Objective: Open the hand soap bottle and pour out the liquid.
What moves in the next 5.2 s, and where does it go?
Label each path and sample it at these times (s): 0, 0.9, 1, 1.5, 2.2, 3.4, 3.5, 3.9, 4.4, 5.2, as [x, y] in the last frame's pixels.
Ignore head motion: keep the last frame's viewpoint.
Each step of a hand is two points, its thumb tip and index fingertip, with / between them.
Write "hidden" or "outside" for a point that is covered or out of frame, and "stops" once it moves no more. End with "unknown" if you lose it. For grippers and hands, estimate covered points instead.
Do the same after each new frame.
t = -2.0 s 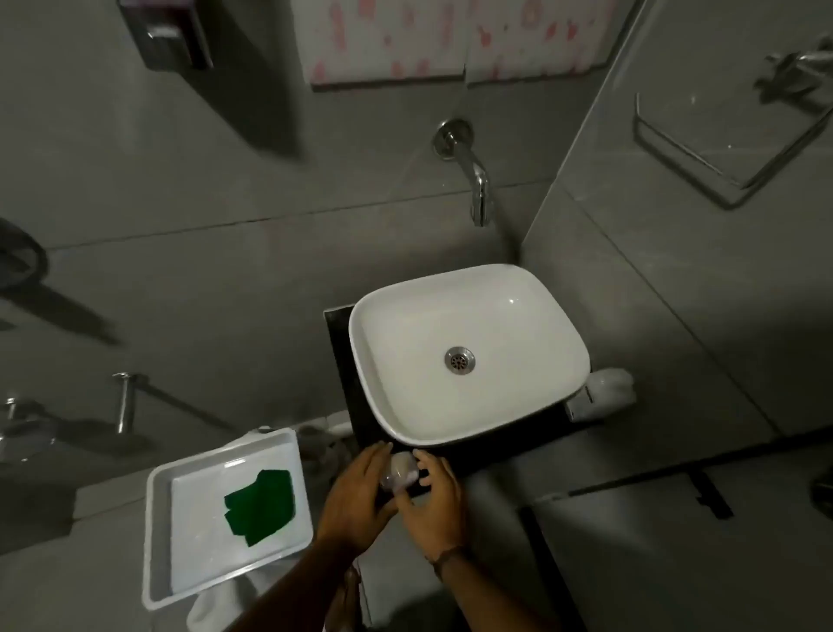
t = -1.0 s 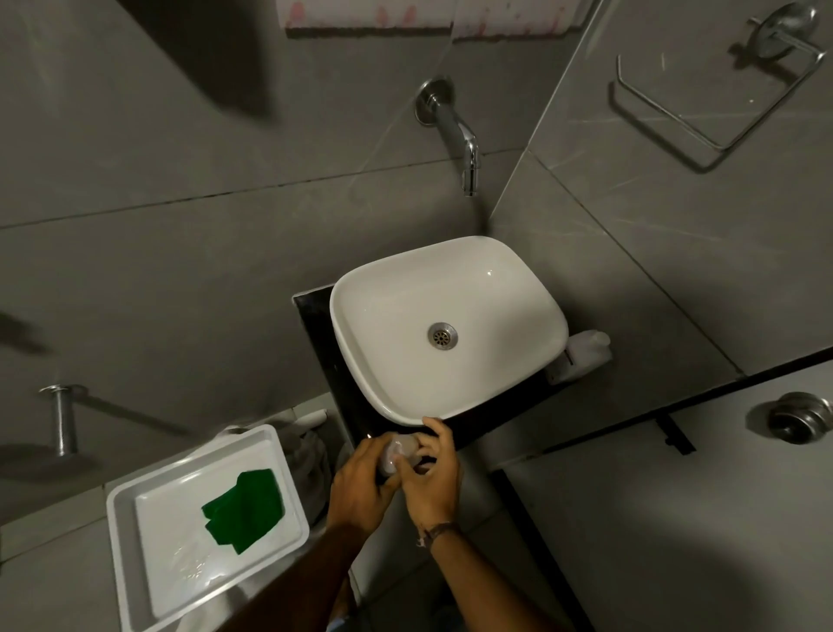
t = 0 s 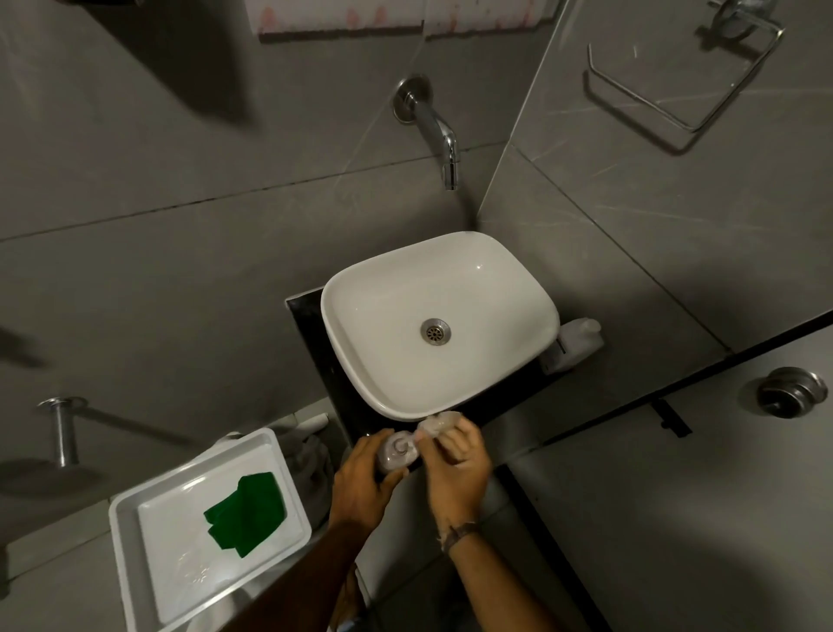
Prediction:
soap pump lid with tube: [435, 426] [463, 409] [462, 410] [457, 415] [448, 418] stops
white soap refill bottle: [573, 344] [573, 344] [573, 344] [573, 344] [573, 344] [617, 349] [607, 342] [600, 337] stops
small white bottle cap: [592, 327] [592, 327] [592, 327] [592, 327] [592, 327] [622, 322] [625, 321] hidden hidden [641, 283]
left hand: [407, 468]/[394, 435] [402, 469]/[392, 430] [402, 469]/[392, 430] [409, 484]/[376, 429] [572, 408]/[553, 372] [651, 359]/[637, 325] [639, 352]/[616, 315] [643, 348]/[592, 309] [648, 346]/[593, 308] [634, 349]/[597, 309]
right hand: [418, 440]/[438, 416] [449, 421]/[460, 419] [451, 423]/[462, 421] [455, 425]/[462, 423] [575, 400]/[588, 393] [620, 329]/[620, 320] [636, 344]/[610, 310] [622, 322]/[612, 288] [624, 331]/[608, 289] [654, 303]/[657, 262]

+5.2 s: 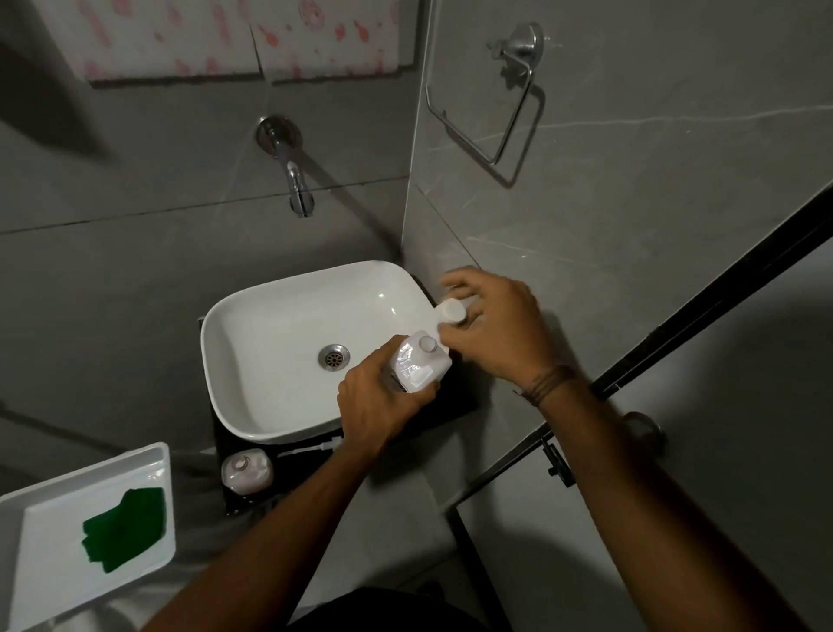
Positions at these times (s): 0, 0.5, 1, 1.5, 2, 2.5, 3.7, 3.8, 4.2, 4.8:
small clear pink soap bottle: [247, 472] [247, 472] [247, 472] [247, 472] [247, 470] [115, 433] outside outside outside outside
white soap refill bottle: [418, 364] [380, 408] [354, 432] [316, 431] [279, 453] [177, 381] [0, 287] [5, 285] [4, 282] [13, 276]
small white bottle cap: [452, 311] [424, 418] [391, 425] stops
left hand: [440, 379]/[410, 336] [404, 426]/[375, 381] [379, 448]/[348, 402] [332, 463]/[300, 398] [240, 504]/[234, 447] [117, 456]/[102, 403] outside outside outside outside
right hand: [436, 331]/[440, 289] [435, 409]/[432, 410] [400, 425]/[409, 423] [294, 450]/[329, 409] [240, 473]/[286, 423] [129, 415]/[172, 342] [1, 321]/outside [8, 325]/outside [10, 327]/outside [15, 322]/outside

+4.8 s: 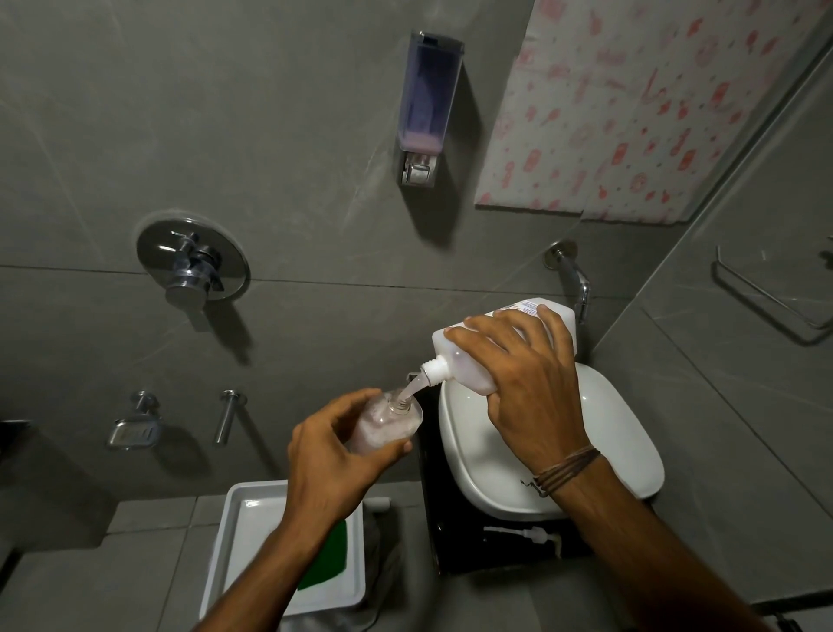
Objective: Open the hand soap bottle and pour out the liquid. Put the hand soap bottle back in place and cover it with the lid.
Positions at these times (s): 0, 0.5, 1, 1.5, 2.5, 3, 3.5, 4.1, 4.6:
small clear pink soap bottle: [384, 425] [383, 426] [383, 424] [386, 421] [533, 517] [569, 513] [547, 507] [463, 528] [430, 526]
soap pump lid with tube: [534, 534] [534, 534] [534, 534] [534, 534] [534, 534] [534, 534] [534, 534] [536, 543] [531, 517]
white soap refill bottle: [497, 345] [500, 342] [501, 340] [500, 343] [672, 541] [683, 505] [675, 505] stops
left hand: [410, 450]/[383, 395] [410, 451]/[382, 396] [409, 450]/[383, 395] [415, 446]/[389, 394] [551, 560]/[542, 498] [595, 560]/[582, 502] [575, 551]/[554, 498] [489, 557]/[465, 500] [453, 549]/[434, 495]
right hand: [485, 377]/[461, 330] [488, 374]/[462, 330] [486, 371]/[463, 328] [479, 373]/[462, 328] [649, 533]/[687, 536] [662, 499]/[707, 518] [623, 543]/[639, 534] [543, 551]/[542, 530] [534, 531]/[539, 507]

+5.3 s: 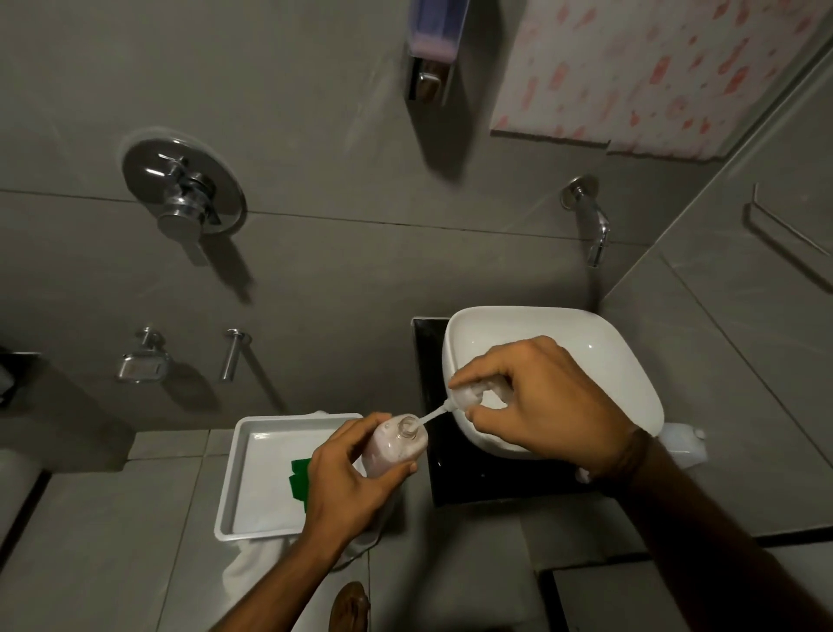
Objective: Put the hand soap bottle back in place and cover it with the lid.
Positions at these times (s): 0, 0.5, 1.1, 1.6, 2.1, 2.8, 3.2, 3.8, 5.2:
small clear pink soap bottle: [393, 446] [382, 424] [386, 419] [395, 421] [405, 424] [415, 417] [456, 461] [468, 468] [464, 467]
soap pump lid with tube: [462, 397] [409, 387] [404, 381] [415, 389] [424, 398] [442, 393] [475, 451] [479, 463] [480, 463]
left hand: [416, 465]/[391, 416] [409, 438]/[380, 391] [409, 435]/[382, 384] [419, 437]/[394, 385] [425, 443]/[405, 389] [440, 433]/[420, 386] [475, 482]/[463, 433] [479, 493]/[474, 450] [592, 491]/[600, 479]
right hand: [469, 403]/[450, 378] [396, 409]/[396, 370] [394, 405]/[413, 347] [408, 416]/[414, 342] [428, 395]/[415, 354] [415, 404]/[438, 356] [469, 490]/[473, 445] [480, 490]/[480, 460] [652, 442]/[689, 449]

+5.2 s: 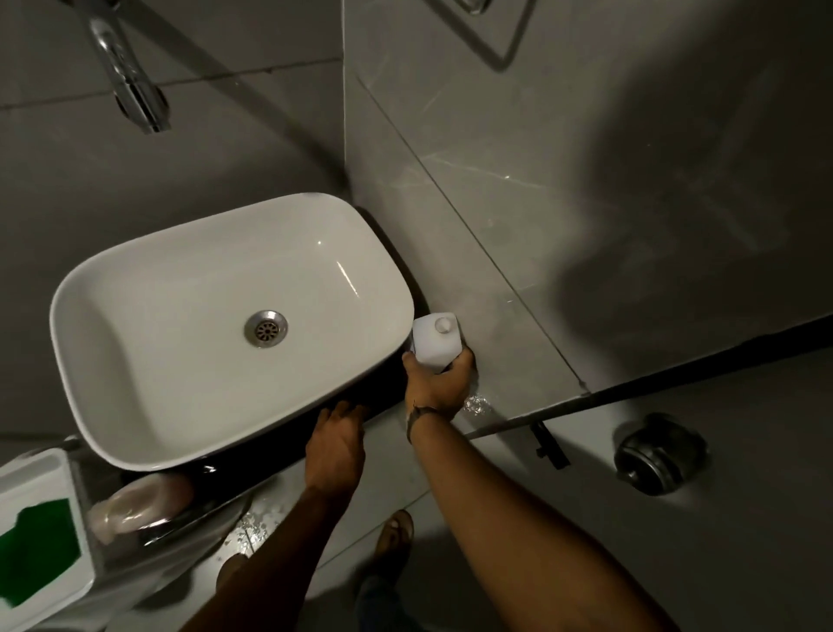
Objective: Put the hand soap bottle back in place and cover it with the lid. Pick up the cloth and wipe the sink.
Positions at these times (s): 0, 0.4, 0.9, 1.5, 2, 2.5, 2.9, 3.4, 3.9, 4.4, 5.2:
white soap refill bottle: [436, 341] [433, 376] [373, 397] [312, 389] [124, 410] outside outside outside outside stops
small white bottle cap: hidden [400, 353] [343, 366] [244, 364] outside outside outside outside outside stops
green cloth: [35, 550] [35, 550] [35, 550] [35, 550] [35, 550] [35, 550] [35, 550] [35, 550] [35, 550] [33, 544] outside
left hand: [350, 433]/[361, 413] [416, 357]/[409, 324] [355, 370]/[393, 327] [257, 349]/[297, 325] [18, 377]/[4, 334] outside outside outside outside outside outside
right hand: [400, 351]/[448, 339] [396, 396]/[440, 365] [313, 426]/[382, 355] [257, 433]/[315, 343] [65, 502]/[135, 357] outside outside outside outside [23, 598]/outside outside

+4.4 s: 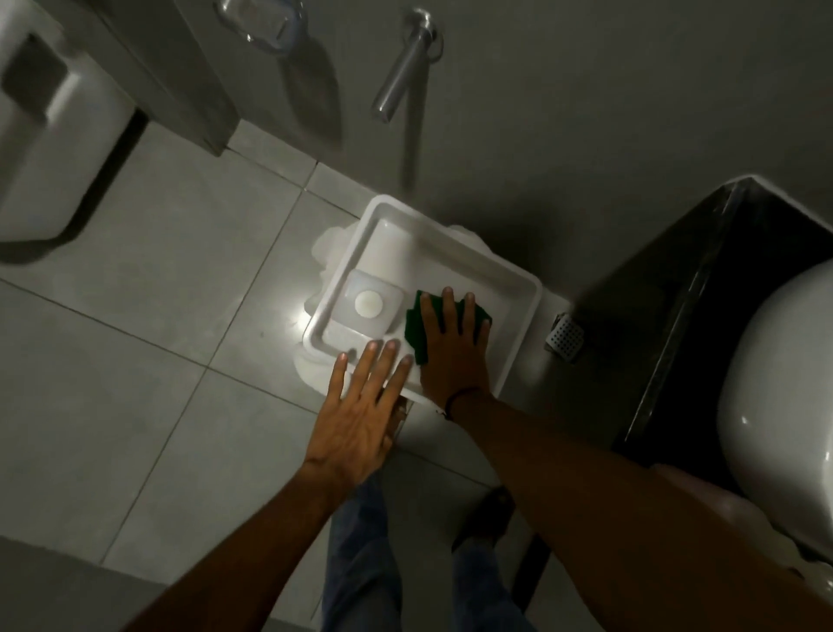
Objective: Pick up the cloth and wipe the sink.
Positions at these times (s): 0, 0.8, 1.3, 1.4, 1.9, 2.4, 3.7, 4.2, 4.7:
green cloth: [446, 326] [526, 587] outside outside outside outside [802, 582] [820, 593] [822, 588]
left hand: [400, 424]/[403, 353] [555, 598]/[499, 477] outside outside outside outside outside outside outside
right hand: [416, 360]/[430, 296] [543, 609]/[534, 538] outside outside outside outside [772, 625]/[781, 570] [814, 629]/[812, 576] [798, 627]/[788, 574]

